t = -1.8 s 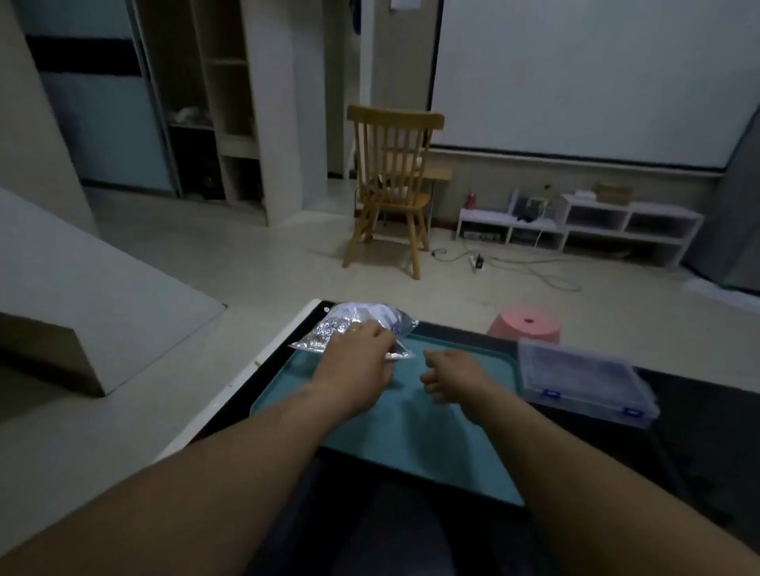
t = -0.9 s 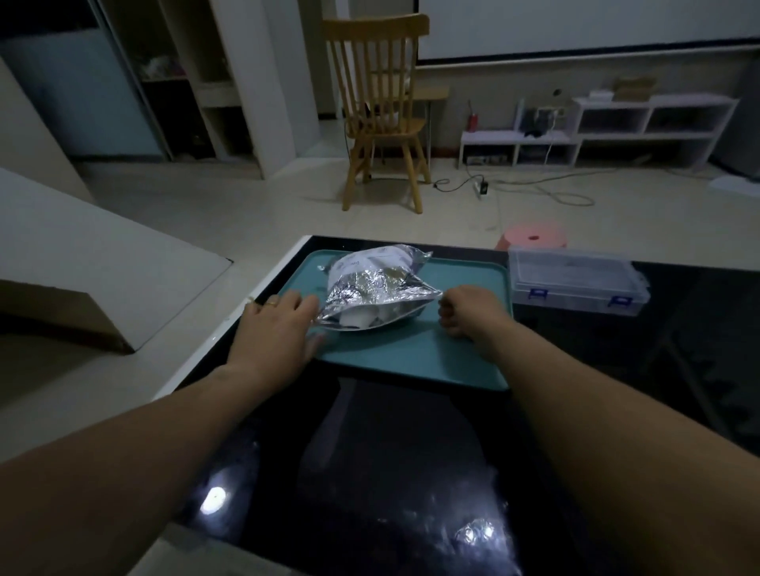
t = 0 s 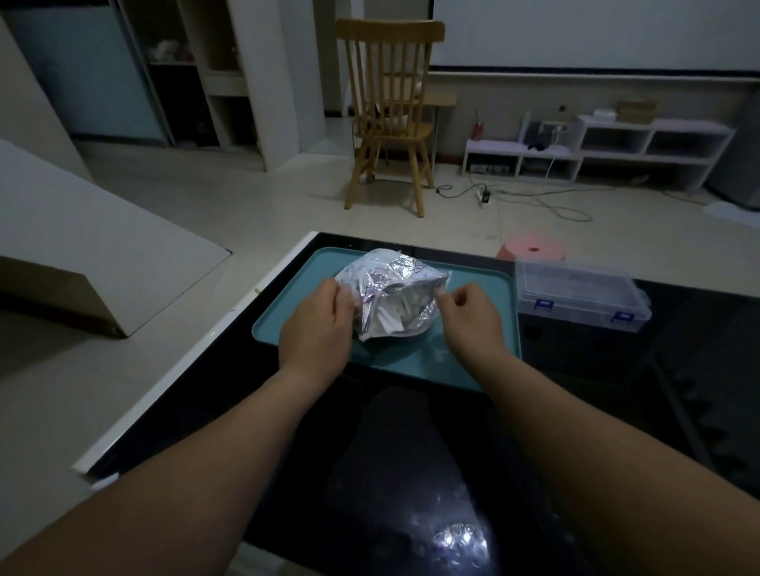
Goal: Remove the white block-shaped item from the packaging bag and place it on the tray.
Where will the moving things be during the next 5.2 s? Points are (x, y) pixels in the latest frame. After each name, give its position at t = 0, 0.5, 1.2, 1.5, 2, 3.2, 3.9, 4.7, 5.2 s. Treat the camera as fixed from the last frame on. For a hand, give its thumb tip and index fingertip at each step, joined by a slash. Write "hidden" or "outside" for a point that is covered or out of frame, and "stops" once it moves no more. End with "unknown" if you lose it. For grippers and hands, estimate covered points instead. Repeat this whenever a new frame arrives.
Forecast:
silver foil packaging bag: (389, 291) (370, 338) (356, 373) (358, 387) (320, 368) (339, 362) (356, 372) (296, 354) (290, 356)
teal tray: (392, 336) (384, 386) (383, 468) stops
pile of white pads: hidden hidden hidden hidden (407, 390) (460, 395) (460, 395) (425, 407) (415, 411)
left hand: (345, 287)/(341, 308) (330, 409)/(329, 408) (332, 314)/(331, 356) (343, 330)/(337, 355) (296, 320)/(295, 330) (299, 301)/(310, 336) (301, 317)/(295, 355) (235, 311)/(240, 341) (237, 317)/(241, 324)
right hand: (442, 289)/(447, 306) (429, 411)/(442, 434) (356, 421)/(372, 345) (357, 429)/(340, 403) (405, 391)/(386, 356) (345, 404)/(331, 360) (374, 365)/(356, 373) (378, 392)/(401, 327) (375, 373)/(399, 305)

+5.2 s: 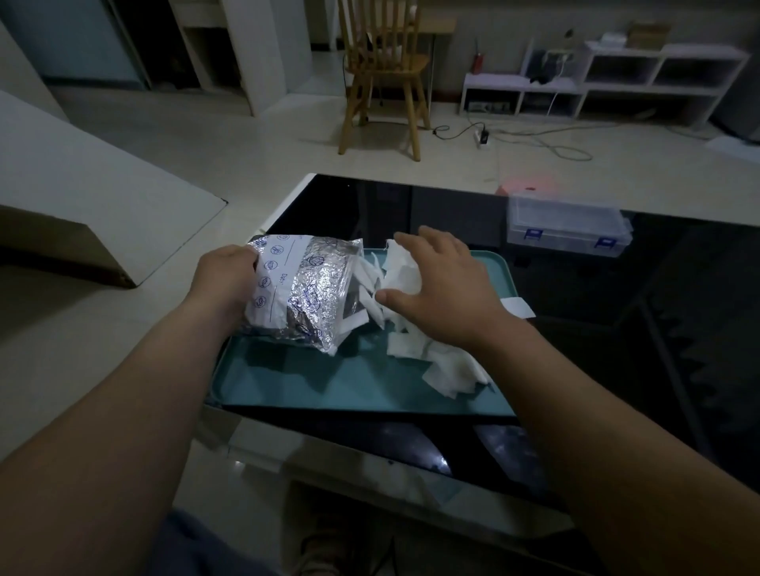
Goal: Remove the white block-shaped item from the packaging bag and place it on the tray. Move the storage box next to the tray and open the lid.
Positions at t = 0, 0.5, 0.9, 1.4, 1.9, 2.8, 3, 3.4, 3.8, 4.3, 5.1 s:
silver foil packaging bag: (299, 289) (322, 294) (310, 286) (336, 326) (298, 282) stops
clear plastic storage box: (568, 226) (568, 226) (568, 226) (568, 226) (568, 226) (582, 250) (602, 294) (625, 332) (625, 329) (620, 329) (629, 322)
pile of white pads: (416, 321) (462, 302) (456, 301) (437, 307) (506, 339) stops
left hand: (251, 248)/(256, 253) (271, 269)/(281, 272) (253, 243)/(262, 269) (354, 260)/(353, 242) (422, 266)/(420, 243) (554, 246)/(536, 247) (564, 294)/(550, 279) (585, 356)/(573, 321) (584, 354)/(564, 312) (597, 348)/(553, 300) (600, 336)/(557, 291)
right hand: (379, 291)/(399, 231) (324, 330)/(334, 278) (376, 303)/(373, 300) (400, 282)/(385, 272) (462, 241)/(446, 251) (634, 246)/(619, 245) (666, 299)/(649, 283) (693, 351)/(676, 321) (673, 370)/(668, 322) (670, 367)/(665, 321) (660, 373)/(727, 292)

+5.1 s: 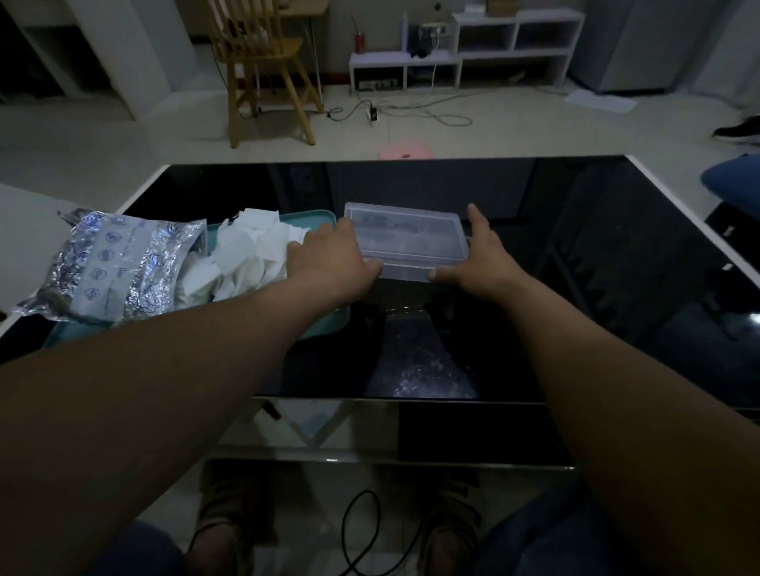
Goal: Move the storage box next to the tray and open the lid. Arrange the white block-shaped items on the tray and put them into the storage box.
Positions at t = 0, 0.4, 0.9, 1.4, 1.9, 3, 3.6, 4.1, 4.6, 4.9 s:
clear plastic storage box: (406, 243) (411, 254) (403, 257) (391, 240) stops
small stack of white pads: hidden hidden hidden hidden hidden hidden hidden hidden (246, 240) (238, 253)
left hand: (377, 258)/(346, 229) (380, 211)/(346, 218) (340, 194)/(330, 182) (315, 235)/(330, 233) (211, 228)/(219, 218) (184, 301)/(183, 254) (245, 270)/(239, 249) (243, 278)/(237, 257) (234, 213)/(241, 224) (238, 239)/(246, 228)
right hand: (430, 279)/(475, 206) (442, 280)/(493, 205) (426, 272)/(472, 223) (358, 255)/(366, 242) (318, 220)/(319, 229) (208, 277)/(198, 248) (282, 262)/(292, 259) (270, 279)/(268, 283) (271, 233)/(269, 232) (241, 253)/(235, 252)

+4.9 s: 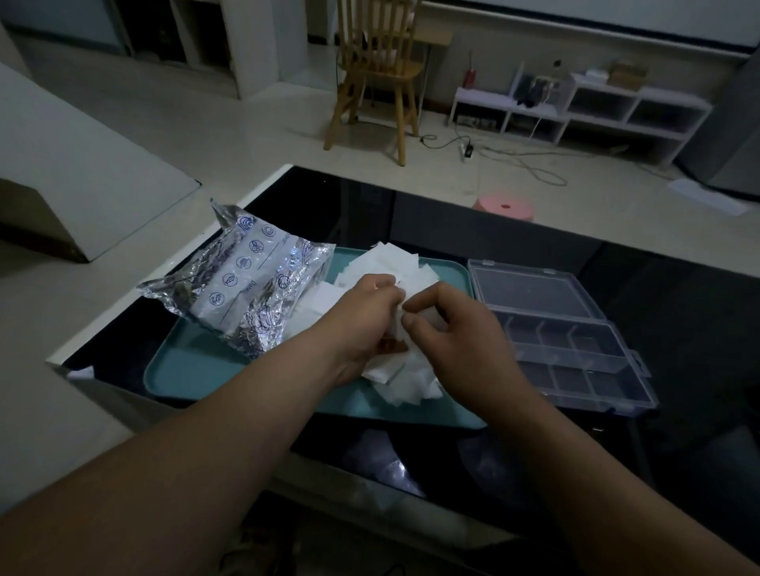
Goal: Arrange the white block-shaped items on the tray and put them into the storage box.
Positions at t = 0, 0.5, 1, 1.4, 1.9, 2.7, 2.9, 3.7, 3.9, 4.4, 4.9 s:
small stack of white pads: (400, 311) (402, 327) (411, 319) (409, 322) (392, 330) (388, 322) (388, 316) (365, 313) (390, 326) (348, 304) (362, 301)
left hand: (401, 293)/(407, 281) (394, 318)/(405, 307) (406, 311)/(411, 307) (414, 293)/(408, 310) (413, 294)/(431, 316) (404, 268)/(443, 300) (406, 260)/(426, 287) (389, 285)/(398, 293) (416, 273)/(435, 311) (371, 273)/(370, 279) (379, 258)/(394, 272)
right hand: (410, 316)/(407, 315) (407, 328)/(417, 319) (408, 330)/(419, 310) (411, 335)/(424, 328) (411, 319)/(420, 302) (372, 361)/(399, 327) (383, 340)/(403, 317) (442, 304)/(435, 310) (411, 303)/(406, 308) (387, 392)/(381, 348) (415, 292)/(418, 301)

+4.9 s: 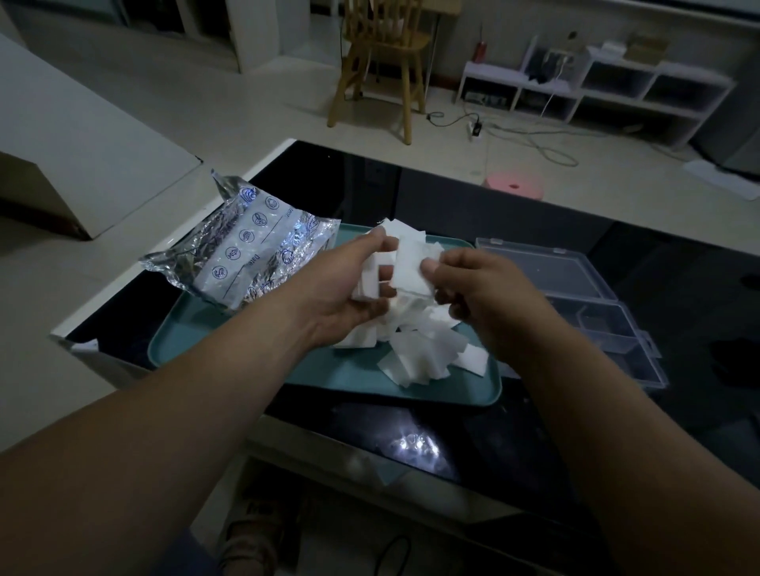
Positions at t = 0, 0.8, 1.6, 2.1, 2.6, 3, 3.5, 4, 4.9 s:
small stack of white pads: (369, 277) (385, 295) (370, 293) (386, 302) (430, 292) (438, 293) (466, 302) (462, 307) (478, 294)
left hand: (387, 232)/(403, 247) (406, 252)/(424, 265) (386, 276)/(383, 267) (404, 285)/(409, 278) (452, 266)/(452, 266) (467, 268)/(462, 261) (492, 254)/(486, 272) (487, 262)/(504, 291) (468, 284)/(487, 279)
right hand: (424, 267)/(427, 277) (383, 310)/(400, 295) (423, 373)/(444, 333) (469, 327)/(472, 334) (473, 270)/(467, 284) (489, 277)/(495, 290) (512, 273)/(514, 281) (455, 332)/(481, 308) (494, 287)/(501, 289)

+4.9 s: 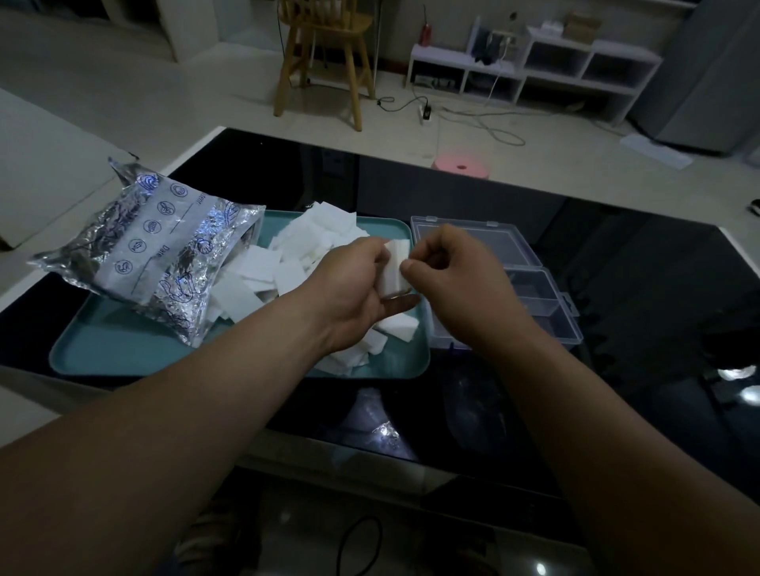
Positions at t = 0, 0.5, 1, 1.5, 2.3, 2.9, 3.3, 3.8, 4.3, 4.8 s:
small stack of white pads: (394, 267) (468, 230) (444, 275) (440, 285) (425, 282) stops
small stack of white pads: hidden hidden hidden hidden (352, 253) (372, 213) (341, 268) (335, 259) (318, 257) (298, 270)
left hand: (386, 259)/(407, 253) (412, 240)/(418, 225) (425, 291)/(433, 270) (417, 287)/(431, 262) (304, 269)/(315, 245) (319, 257)/(320, 229) (320, 239)/(333, 252) (326, 234)/(330, 241) (336, 218)/(328, 204) (310, 251)/(321, 243)
right hand: (407, 259)/(413, 260) (474, 235)/(487, 226) (451, 282)/(457, 280) (446, 278)/(451, 282) (352, 276)/(350, 248) (385, 221)/(388, 244) (349, 267)/(350, 280) (355, 254)/(338, 267) (325, 245)/(329, 249) (355, 361)/(364, 329)

